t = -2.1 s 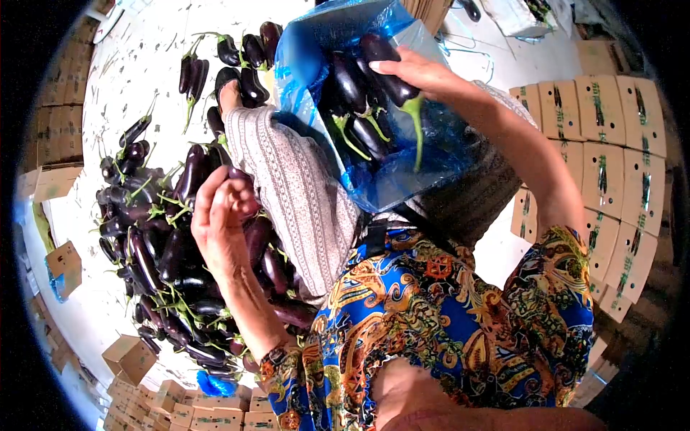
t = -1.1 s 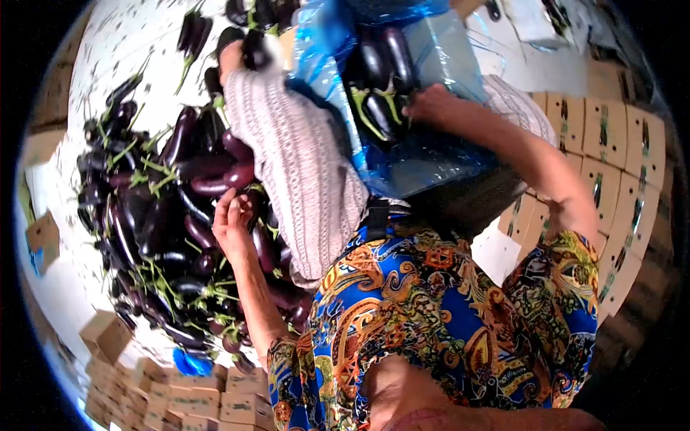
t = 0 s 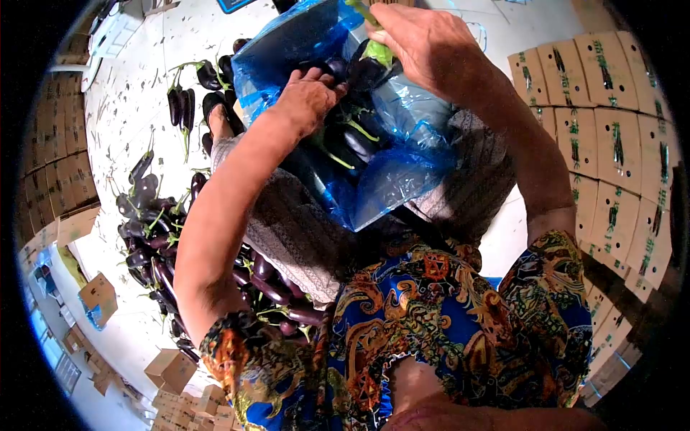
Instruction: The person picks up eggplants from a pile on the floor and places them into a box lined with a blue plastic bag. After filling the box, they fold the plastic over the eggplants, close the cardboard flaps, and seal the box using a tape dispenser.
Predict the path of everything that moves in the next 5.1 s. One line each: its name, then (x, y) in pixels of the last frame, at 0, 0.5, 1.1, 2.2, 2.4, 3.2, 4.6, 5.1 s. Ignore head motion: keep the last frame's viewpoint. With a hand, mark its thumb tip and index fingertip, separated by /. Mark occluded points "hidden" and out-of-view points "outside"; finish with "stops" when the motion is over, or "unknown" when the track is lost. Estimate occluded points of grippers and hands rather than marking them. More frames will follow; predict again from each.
large purple eggplant with a long stem: (364, 71) (398, 44) (405, 47) (391, 67) (389, 61) (383, 65) (371, 129) (375, 133)
dark eggplant with a curved stem: (329, 78) (304, 113) (336, 123) (305, 150) (312, 154) (325, 137) (322, 139) hidden
left hand: (312, 109)/(345, 88) (293, 101)/(317, 82) (342, 151)/(319, 103) (308, 103)/(282, 93) (331, 105)/(303, 99) (361, 171)/(342, 131) (351, 185)/(352, 149) (259, 278)/(245, 263)
right hand: (375, 34)/(381, 22) (489, 1)/(475, 6) (521, 22)/(503, 12) (471, 17)/(468, 16) (479, 10)/(465, 12) (467, 12)/(455, 16) (335, 92)/(335, 91) (352, 115)/(340, 104)

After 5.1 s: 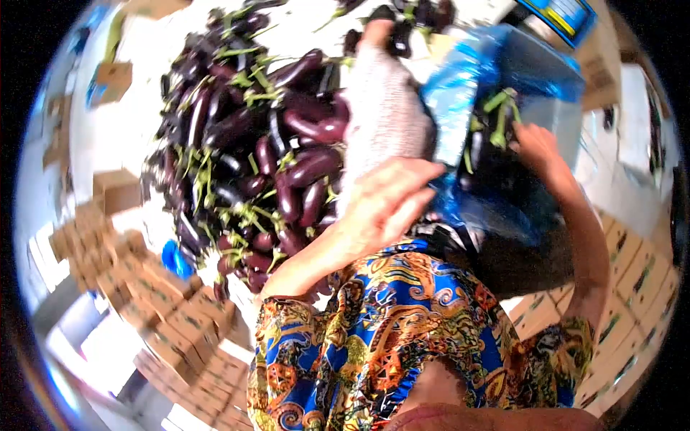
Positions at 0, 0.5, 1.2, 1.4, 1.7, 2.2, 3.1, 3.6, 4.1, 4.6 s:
large purple eggplant with a long stem: (518, 171) (518, 177) (518, 177) (518, 177) (518, 177) (518, 177) (541, 177) (576, 174) (562, 158) (521, 174)
plump purple eggplant: (235, 127) (235, 127) (266, 134) (341, 137) (502, 168) (496, 172) (509, 183) (506, 165) (546, 191) (490, 175)
left hand: (429, 195)/(436, 170) (222, 157)/(197, 141) (251, 159)/(222, 128) (321, 155)/(274, 108) (493, 152)/(502, 93) (511, 137)/(497, 103) (552, 162)/(532, 137) (528, 157)/(513, 123) (559, 157)/(555, 121) (506, 154)/(501, 115)
right hand: (519, 146)/(517, 130) (525, 163)/(529, 141) (525, 136)/(525, 125) (545, 138)/(537, 124) (523, 213)/(483, 171) (547, 144)/(522, 161) (551, 138)/(559, 138) (602, 137)/(597, 145) (578, 132)/(580, 127) (526, 145)/(530, 131)

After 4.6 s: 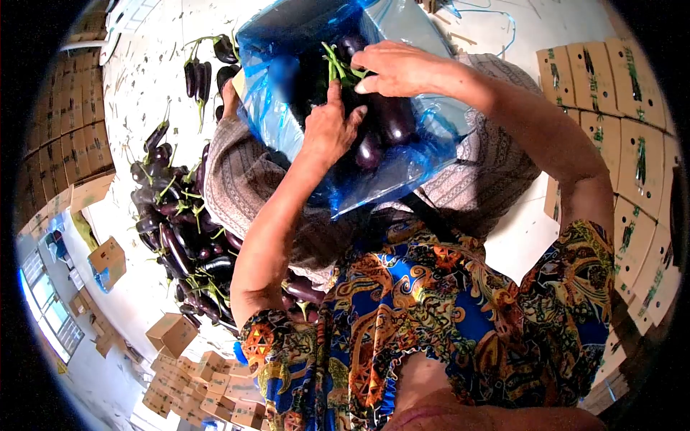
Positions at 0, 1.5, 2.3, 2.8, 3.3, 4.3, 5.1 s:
large purple eggplant with a long stem: (394, 113) (395, 114) (373, 101) hidden hidden hidden hidden
plump purple eggplant: (367, 142) (364, 134) (318, 115) hidden hidden hidden hidden
glossy black eggplant: hidden hidden hidden (198, 283) (216, 262) (172, 309) (228, 145)
left hand: (365, 110)/(333, 82) (369, 127)/(350, 96) (363, 171)/(353, 127) (241, 265)/(241, 256) (225, 250)/(224, 268) (233, 292)/(220, 238) (207, 239)/(201, 244)
right hand: (362, 90)/(362, 68) (393, 108)/(376, 77) (402, 105)/(384, 73) (368, 131)/(352, 108) (358, 114)/(354, 91) (213, 210)/(173, 231) (320, 127)/(346, 105)

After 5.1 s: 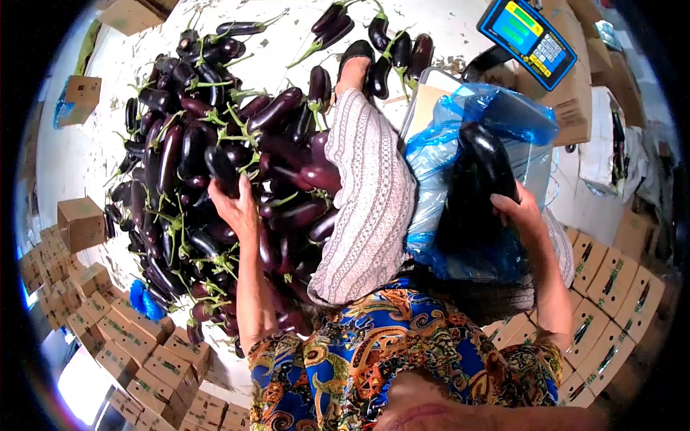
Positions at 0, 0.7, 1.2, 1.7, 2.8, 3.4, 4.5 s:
glossy black eggplant: (488, 162) (463, 167) (463, 162) (464, 167) (469, 169) (491, 169) (528, 183)
small dark eggplant: (223, 169) (280, 91) (330, 41) (330, 41) (330, 41) (330, 41) hidden
short dark eggplant: hidden hidden (208, 117) (309, 85) hidden hidden hidden
scarred purple eggplant: hidden hidden hidden hidden hidden (197, 154) (468, 152)
left hand: (243, 176)/(224, 174) (220, 120)/(200, 113) (221, 123)/(210, 128) (221, 127)/(206, 120) (228, 166)/(235, 148) (165, 150)/(174, 122) (489, 118)/(459, 118)
right hand: (496, 194)/(493, 186) (481, 198)/(478, 193) (482, 199)/(478, 189) (481, 204)/(476, 188) (480, 205)/(478, 196) (499, 204)/(491, 201) (523, 209)/(507, 212)

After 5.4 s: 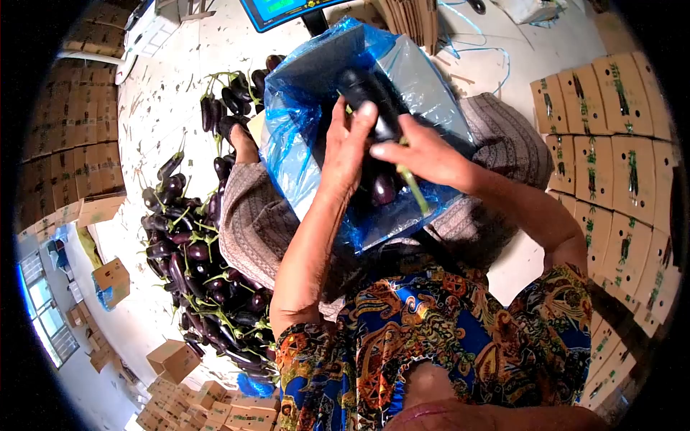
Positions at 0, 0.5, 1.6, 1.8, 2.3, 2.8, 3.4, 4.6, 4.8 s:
glossy black eggplant: (369, 105) (348, 108) (345, 117) (345, 117) (345, 117) (345, 117) hidden hidden hidden
scarred purple eggplant: (366, 101) (372, 96) (372, 96) (372, 96) (372, 96) (372, 96) (283, 117) (231, 284) (236, 285)
left hand: (363, 103)/(354, 98) (363, 111)/(325, 96) (338, 118)/(333, 104) (341, 121)/(338, 107) (346, 127)/(342, 116) (367, 145)/(366, 130) (270, 153)/(291, 135) (244, 297)/(238, 300) (248, 321)/(236, 326)
right hand: (376, 149)/(399, 141) (401, 143)/(398, 122) (422, 80)/(430, 71) (422, 86)/(429, 75) (416, 101)/(428, 96) (409, 164)/(418, 154) (382, 214)/(381, 202) (351, 135)/(359, 100) (353, 132)/(362, 101)

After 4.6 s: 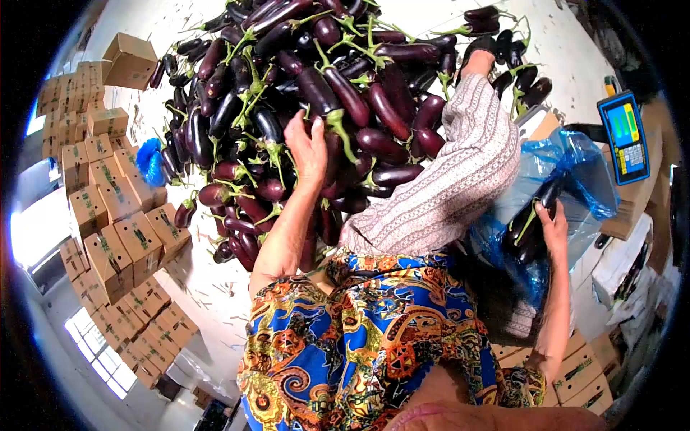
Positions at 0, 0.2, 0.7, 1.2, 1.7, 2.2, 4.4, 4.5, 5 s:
slender black eggplant: (225, 112) (225, 112) (223, 107) (225, 110) (401, 90) (562, 200) (529, 156) stops
left hand: (319, 121)/(300, 111) (271, 133)/(255, 121) (218, 126)/(207, 119) (223, 130)/(221, 126) (359, 131)/(379, 96) (563, 222)/(570, 192) (552, 315)/(555, 306) (549, 320)/(554, 312) (533, 337)/(551, 324)
right hand: (539, 205)/(554, 198) (540, 206)/(553, 199) (541, 208)/(555, 202) (542, 207)/(556, 201) (541, 203)/(549, 198) (547, 221)/(543, 216) (607, 259)/(608, 253) (609, 255)/(609, 249) (609, 255)/(610, 240)

